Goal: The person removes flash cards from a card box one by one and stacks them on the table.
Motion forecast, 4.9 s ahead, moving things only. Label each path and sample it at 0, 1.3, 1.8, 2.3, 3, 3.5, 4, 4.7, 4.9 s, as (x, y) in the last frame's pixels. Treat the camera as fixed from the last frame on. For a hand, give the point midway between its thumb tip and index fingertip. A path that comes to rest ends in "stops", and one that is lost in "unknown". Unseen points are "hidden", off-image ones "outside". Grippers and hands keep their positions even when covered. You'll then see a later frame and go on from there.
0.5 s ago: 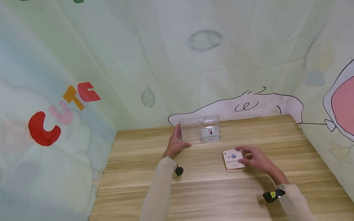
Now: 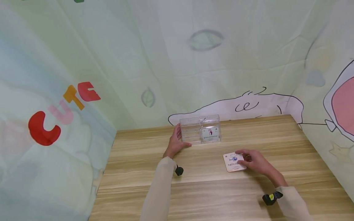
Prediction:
grandmother flash card: (210, 134) (210, 134) (210, 134) (210, 134) (210, 134) (211, 134) (214, 134) (224, 143) (227, 148)
right hand: (229, 157) (226, 158) (223, 147) (211, 137) (206, 136) (207, 134) (209, 133) (219, 141) (222, 145)

